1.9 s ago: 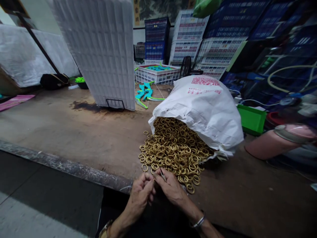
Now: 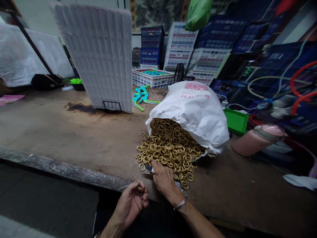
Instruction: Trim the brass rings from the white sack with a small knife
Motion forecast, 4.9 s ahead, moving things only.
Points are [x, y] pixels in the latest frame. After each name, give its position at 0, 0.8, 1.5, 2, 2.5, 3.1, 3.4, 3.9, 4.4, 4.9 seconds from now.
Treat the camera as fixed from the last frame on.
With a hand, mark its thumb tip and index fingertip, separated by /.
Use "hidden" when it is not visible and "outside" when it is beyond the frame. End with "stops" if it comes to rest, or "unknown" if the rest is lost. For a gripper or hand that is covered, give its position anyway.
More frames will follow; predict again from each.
small knife with white-wrapped handle: [151, 169] [165, 167] [162, 169] [159, 178] [156, 180] [156, 170] [150, 169] [154, 167] [162, 167] [160, 169]
brass ring: hidden [156, 167] [154, 171] [152, 176] [151, 178] [145, 184] [136, 191] hidden hidden hidden
left hand: [140, 181]/[142, 187] [156, 163]/[156, 164] [155, 172]/[153, 175] [152, 175]/[150, 180] [151, 178]/[149, 183] [144, 178]/[150, 188] [140, 180]/[141, 178] [144, 173]/[143, 178] [152, 170]/[153, 174] [152, 172]/[151, 181]
right hand: [157, 171]/[152, 166] [158, 163]/[158, 172] [155, 168]/[157, 175] [159, 180]/[154, 180] [159, 184]/[153, 181] [163, 174]/[157, 170] [154, 172]/[152, 167] [157, 169]/[154, 166] [153, 167]/[156, 170] [152, 168]/[153, 173]

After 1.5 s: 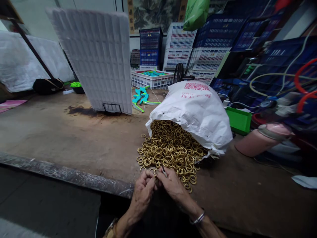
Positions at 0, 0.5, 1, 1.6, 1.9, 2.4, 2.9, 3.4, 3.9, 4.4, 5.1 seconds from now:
small knife with white-wrapped handle: [164, 173] [160, 182] [158, 184] [158, 173] [152, 172] [156, 170] [163, 170] [161, 173] [158, 180] [154, 176] [142, 170]
brass ring: [156, 175] [153, 179] [152, 182] [146, 189] [137, 196] hidden hidden hidden hidden hidden hidden
brass ring: hidden hidden hidden hidden hidden [153, 174] [153, 172] [152, 176] [152, 178] [148, 188] [128, 197]
left hand: [157, 176]/[155, 179] [153, 180]/[151, 184] [153, 182]/[150, 187] [145, 183]/[151, 193] [141, 185]/[142, 182] [145, 177]/[145, 182] [153, 174]/[154, 178] [153, 176]/[152, 185] [150, 177]/[150, 183] [148, 189]/[147, 199] [129, 185]/[130, 189]
right hand: [157, 171]/[158, 179] [160, 184]/[155, 184] [161, 188]/[154, 185] [164, 177]/[158, 174] [156, 175]/[154, 170] [158, 172]/[155, 169] [154, 171]/[157, 174] [153, 171]/[154, 177] [158, 182]/[154, 184] [162, 183]/[155, 178] [146, 175]/[145, 168]

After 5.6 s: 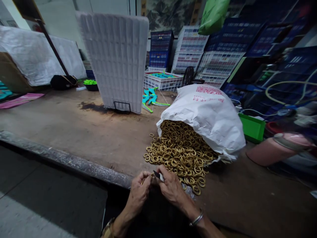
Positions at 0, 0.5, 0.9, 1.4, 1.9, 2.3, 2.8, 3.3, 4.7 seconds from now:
small knife with white-wrapped handle: [159, 176] [169, 176] [168, 178] [161, 183] [155, 165] [155, 163] [169, 174] [173, 174] [161, 171]
brass ring: [153, 177] [159, 179] [161, 178] [157, 183] [149, 186] [141, 189] hidden hidden hidden
brass ring: hidden hidden hidden hidden hidden hidden [160, 174] [164, 178] [155, 183]
left hand: [153, 174]/[152, 178] [160, 178]/[159, 186] [160, 177]/[158, 184] [159, 178]/[156, 187] [148, 183]/[151, 191] [143, 177]/[145, 184] [160, 172]/[158, 173] [165, 176]/[163, 180] [155, 179]/[159, 187]
right hand: [161, 179]/[156, 176] [162, 174]/[164, 180] [167, 179]/[163, 180] [167, 186]/[160, 182] [163, 170]/[157, 161] [162, 167]/[156, 163] [160, 172]/[161, 180] [165, 172]/[167, 184] [168, 176]/[161, 168]

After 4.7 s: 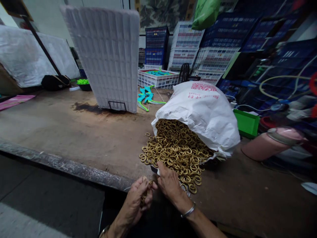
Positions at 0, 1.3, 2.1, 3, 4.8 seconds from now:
small knife with white-wrapped handle: [156, 171] [172, 174] [168, 180] [166, 183] [172, 186]
left hand: [149, 180]/[153, 188] [159, 184]/[164, 178] [154, 188]/[157, 190] [158, 186]/[157, 194] [157, 212]/[154, 218]
right hand: [164, 176]/[157, 168] [162, 180]/[165, 181] [159, 178]/[161, 185] [158, 181]/[161, 188] [180, 190]/[171, 181]

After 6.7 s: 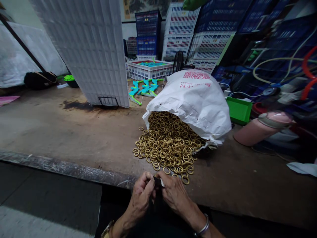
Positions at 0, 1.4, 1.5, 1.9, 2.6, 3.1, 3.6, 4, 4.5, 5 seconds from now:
small knife with white-wrapped handle: [160, 182] [165, 169] [166, 169] [165, 168] [164, 174] [157, 181] [156, 171] [158, 169] [165, 169] [162, 171]
brass ring: [154, 181] hidden hidden hidden hidden hidden [139, 195] [139, 190] hidden hidden
brass ring: hidden [156, 167] [155, 169] [153, 173] [154, 175] [150, 180] [144, 182] [140, 185] hidden hidden
left hand: [155, 178]/[153, 184] [149, 169]/[149, 165] unknown
right hand: [165, 187]/[157, 181] [156, 168]/[159, 174] [156, 171]/[160, 177] [156, 168]/[159, 176] [158, 173]/[156, 177] [164, 185]/[156, 177] [162, 174]/[158, 168] [162, 172]/[158, 170] [155, 171]/[158, 176] [152, 169]/[155, 176]

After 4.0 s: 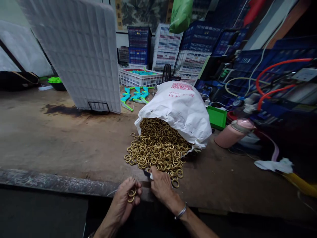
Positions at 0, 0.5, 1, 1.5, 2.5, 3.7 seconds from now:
small knife with white-wrapped handle: [150, 175] [157, 174] [154, 175] [148, 185] [136, 175] [150, 172]
brass ring: [131, 198] hidden hidden hidden [123, 201] hidden
brass ring: hidden [145, 181] [144, 181] [143, 181] [125, 190] hidden
left hand: [136, 178]/[136, 184] [145, 177]/[144, 182] [143, 179]/[143, 190] [142, 179]/[142, 187] [126, 181]/[129, 184] [139, 178]/[138, 187]
right hand: [154, 177]/[150, 175] [147, 176]/[150, 181] [145, 175]/[147, 181] [154, 191]/[145, 184] [144, 176]/[138, 173] [143, 173]/[144, 180]

